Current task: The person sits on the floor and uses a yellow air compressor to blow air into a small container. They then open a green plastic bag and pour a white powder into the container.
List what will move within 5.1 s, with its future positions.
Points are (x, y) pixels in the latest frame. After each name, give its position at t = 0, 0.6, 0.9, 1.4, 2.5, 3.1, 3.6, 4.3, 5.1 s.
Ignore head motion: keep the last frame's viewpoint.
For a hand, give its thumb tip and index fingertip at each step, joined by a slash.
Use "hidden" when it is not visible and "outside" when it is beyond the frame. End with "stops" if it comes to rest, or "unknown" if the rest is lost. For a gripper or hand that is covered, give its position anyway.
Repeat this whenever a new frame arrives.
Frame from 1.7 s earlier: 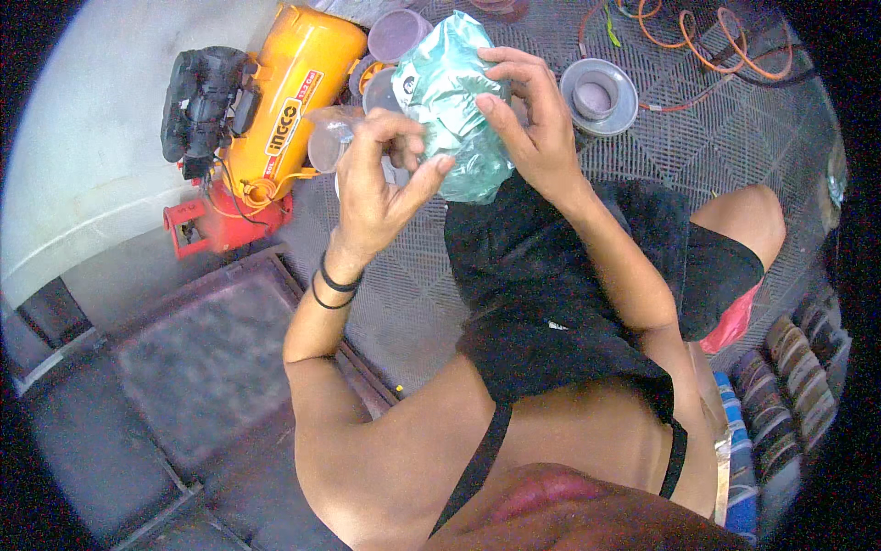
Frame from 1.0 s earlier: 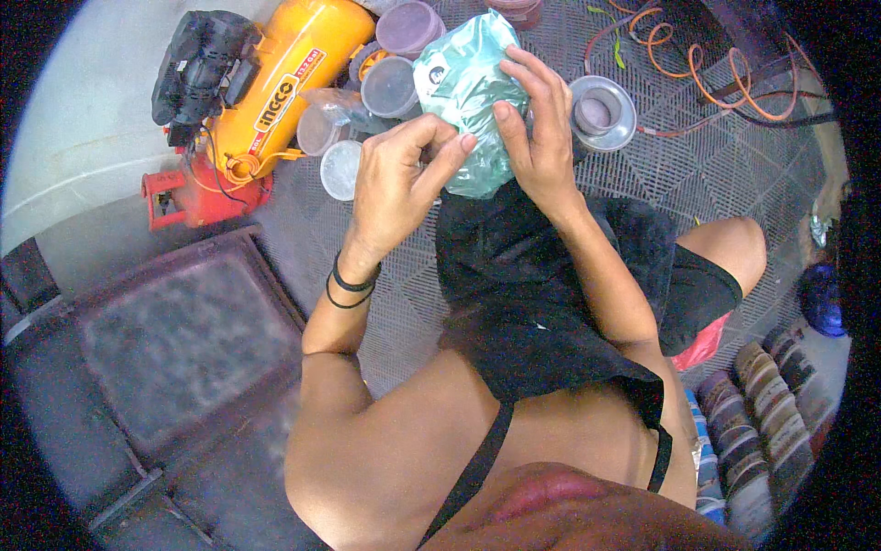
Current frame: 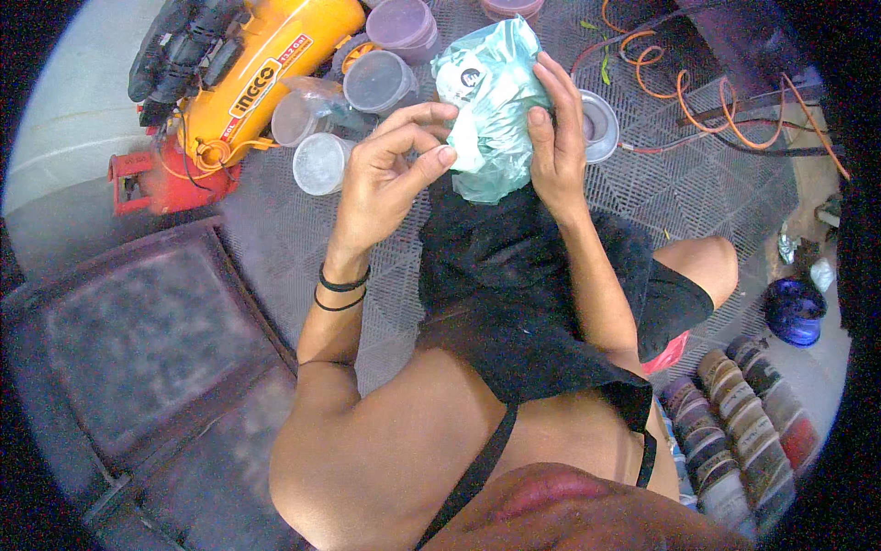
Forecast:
plastic bag of green powder: (493, 110) (505, 108) (520, 112) (527, 111) (527, 116) (545, 117) (548, 116) (543, 116) (550, 121)
left hand: (452, 156)/(449, 160) (485, 169)/(480, 171) (462, 176)/(460, 179) (417, 164)/(413, 172) (374, 140)/(405, 123) (464, 132)/(458, 122) (457, 117)/(450, 117) (430, 115)/(459, 73) (504, 78)/(498, 81)
right hand: (532, 107)/(537, 68) (521, 111)/(549, 61) (546, 107)/(564, 61) (567, 103)/(578, 57) (554, 127)/(592, 68) (529, 141)/(591, 69) (545, 138)/(595, 68) (547, 138)/(591, 69) (554, 139)/(589, 76)

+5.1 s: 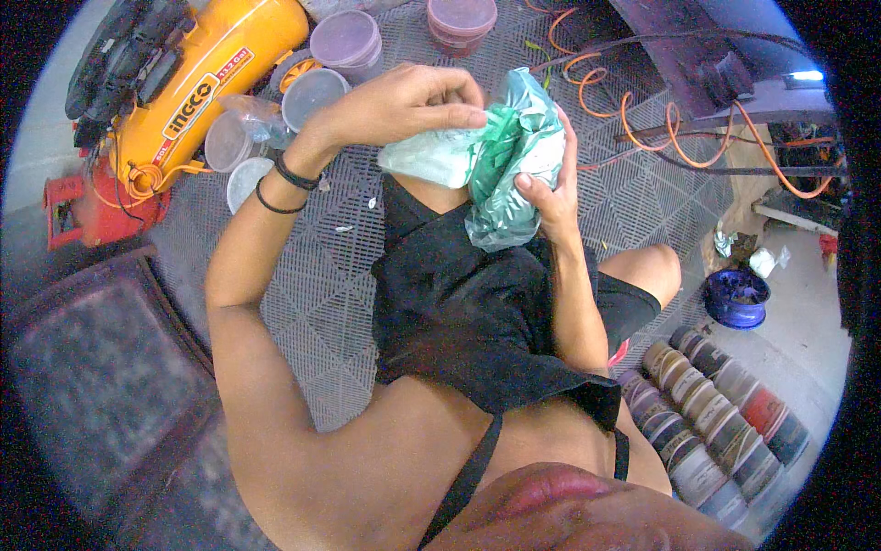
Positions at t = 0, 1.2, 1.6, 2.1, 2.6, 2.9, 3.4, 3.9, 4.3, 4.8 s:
plastic bag of green powder: (515, 160) (508, 161) (512, 167) (518, 184) (545, 198) (619, 207) (629, 222) (609, 204) (598, 194) (597, 182)
left hand: (477, 117)/(464, 117) (440, 137)/(422, 123) (483, 167)/(459, 156) (523, 157)/(494, 147) (645, 183)/(618, 167) (656, 185)/(644, 169) (657, 196)/(648, 164) (611, 173)/(610, 159) (574, 160)/(569, 147) (575, 151)/(573, 142)
right hand: (519, 179)/(551, 110) (516, 183)/(548, 112) (517, 185)/(549, 115) (562, 162)/(529, 120) (604, 166)/(549, 132) (657, 219)/(634, 179) (660, 239)/(649, 207) (644, 213)/(632, 191) (634, 194)/(630, 179) (632, 176)/(627, 165)

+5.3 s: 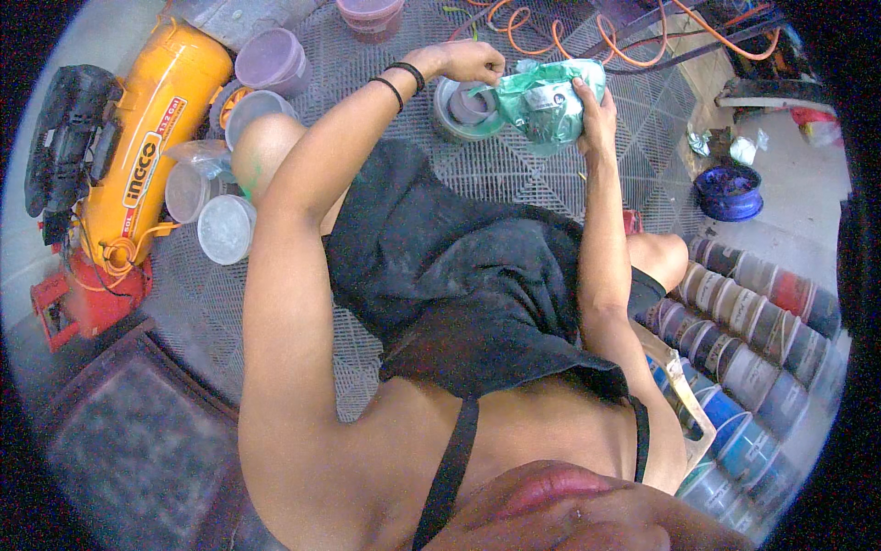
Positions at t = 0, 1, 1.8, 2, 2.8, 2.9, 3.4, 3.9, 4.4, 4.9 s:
left hand: (498, 84)/(492, 77) (490, 86)/(484, 80) (489, 86)/(482, 82) (486, 87)/(479, 83) (483, 89)/(476, 86) (483, 89)/(476, 86) (496, 90)/(486, 85) stops
right hand: (576, 82)/(579, 76) (571, 67)/(577, 63) (561, 60)/(584, 53) (563, 56)/(586, 49) (562, 57)/(586, 48) (562, 56)/(586, 47) (570, 58)/(585, 53) (573, 57)/(585, 47) (562, 47)/(579, 46) (562, 50)/(579, 47)

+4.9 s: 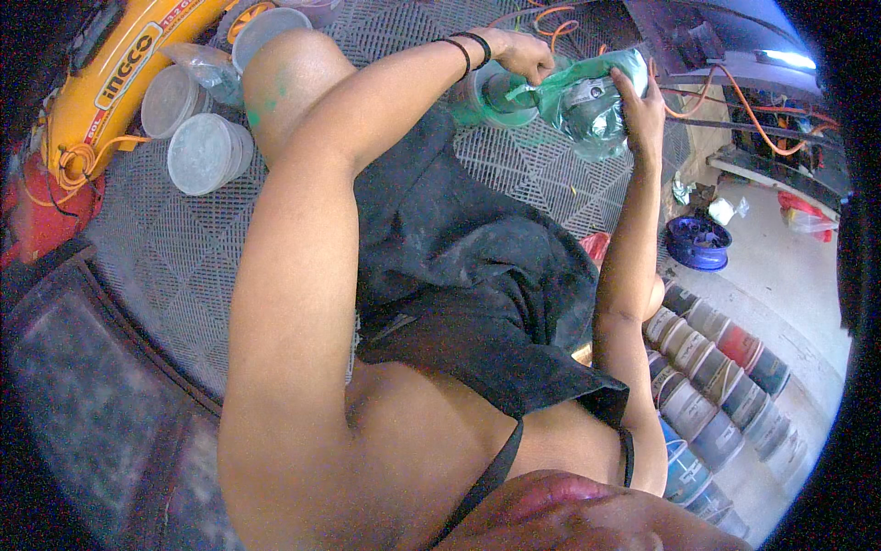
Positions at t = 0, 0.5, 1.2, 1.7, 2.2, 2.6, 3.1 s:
plastic bag of green powder: (588, 101) (584, 111) (567, 122) (573, 117) (581, 114) stops
left hand: (532, 86)/(532, 77) (540, 83)/(538, 72) (565, 93)/(564, 86) (535, 83)/(533, 76) (533, 84)/(529, 74) (528, 82)/(524, 74) (526, 81)/(526, 75)
right hand: (617, 73)/(627, 75) (623, 93)/(617, 89) (604, 115)/(588, 106) (612, 107)/(603, 103) (618, 95)/(613, 95) stops

